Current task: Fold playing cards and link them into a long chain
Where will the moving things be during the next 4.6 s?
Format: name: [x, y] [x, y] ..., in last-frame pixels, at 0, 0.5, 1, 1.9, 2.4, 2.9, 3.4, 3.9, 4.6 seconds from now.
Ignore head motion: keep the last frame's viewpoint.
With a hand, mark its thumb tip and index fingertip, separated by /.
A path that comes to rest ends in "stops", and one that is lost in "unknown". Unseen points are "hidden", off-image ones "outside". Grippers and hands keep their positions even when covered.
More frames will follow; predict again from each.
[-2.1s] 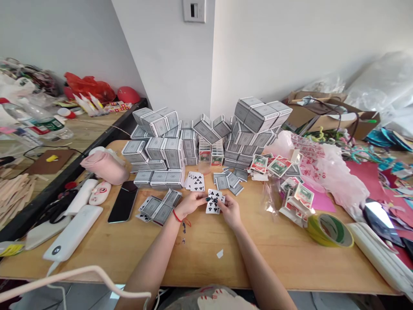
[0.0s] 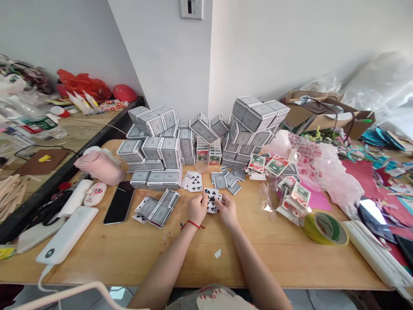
left hand: [206, 194]/[204, 206] [208, 200]/[204, 208] [207, 201]/[201, 207] [205, 199]/[202, 204] [207, 200]/[203, 205] [208, 202]/[205, 206] [208, 204]/[206, 208] [207, 204]/[206, 208] [204, 202]/[203, 206]

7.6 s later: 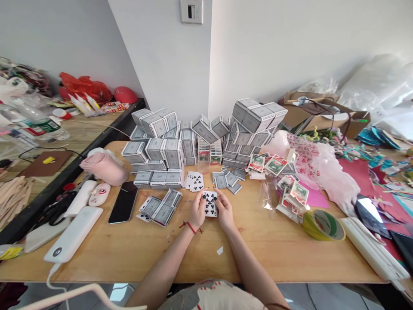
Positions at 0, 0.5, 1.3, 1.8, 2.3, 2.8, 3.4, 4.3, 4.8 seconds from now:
left hand: [205, 199]/[208, 191] [204, 199]/[208, 192] [204, 199]/[207, 194] [201, 200]/[205, 202] [205, 201]/[209, 197] [208, 200]/[209, 199] [210, 193]/[209, 199] [208, 200]/[207, 203] [205, 196]/[208, 195]
right hand: [216, 201]/[215, 191] [215, 200]/[214, 192] [215, 200]/[213, 196] [214, 202]/[212, 202] [214, 199]/[213, 201] [213, 201]/[213, 202] [215, 198]/[216, 201] [218, 198]/[217, 197] [212, 198]/[212, 201]

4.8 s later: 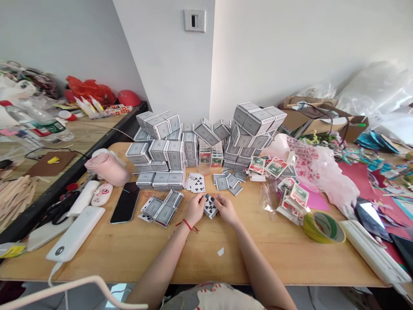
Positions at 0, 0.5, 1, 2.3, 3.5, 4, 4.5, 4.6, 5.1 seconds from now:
right hand: [213, 199]/[213, 202] [211, 200]/[211, 201] [216, 196]/[218, 200] [214, 200]/[211, 200] [207, 203]/[203, 204] [208, 204]/[203, 206] [209, 205]/[203, 207] [209, 204]/[205, 208] [208, 204]/[208, 212]

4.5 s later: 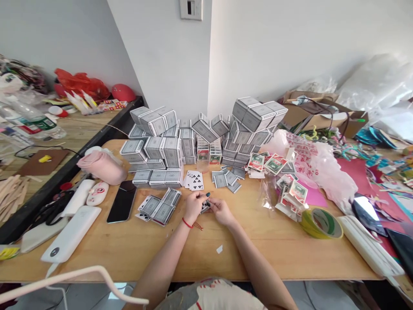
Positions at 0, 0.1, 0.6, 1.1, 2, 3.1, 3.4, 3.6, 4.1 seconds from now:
right hand: [208, 204]/[202, 205] [207, 203]/[203, 206] [207, 202]/[207, 210] [213, 198]/[211, 203] [215, 196]/[213, 204] [216, 197]/[216, 202] [215, 196]/[214, 208] stops

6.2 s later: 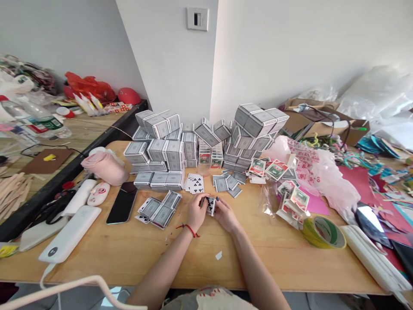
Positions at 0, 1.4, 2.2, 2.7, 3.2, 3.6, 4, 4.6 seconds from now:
pair of black-suit playing cards: [210, 205] [219, 202] [219, 204] stops
left hand: [205, 200]/[209, 196] [204, 200]/[203, 199] [217, 216]/[216, 215] [214, 214]/[214, 216] [213, 214]/[214, 214] [212, 211]/[216, 210] [212, 210]/[217, 210] [217, 213]/[216, 215]
right hand: [218, 200]/[212, 199] [231, 198]/[225, 194] [224, 200]/[222, 195] [223, 200]/[223, 195] [218, 201]/[222, 196] [216, 202]/[217, 195] [215, 201]/[215, 196] [217, 201]/[218, 193]

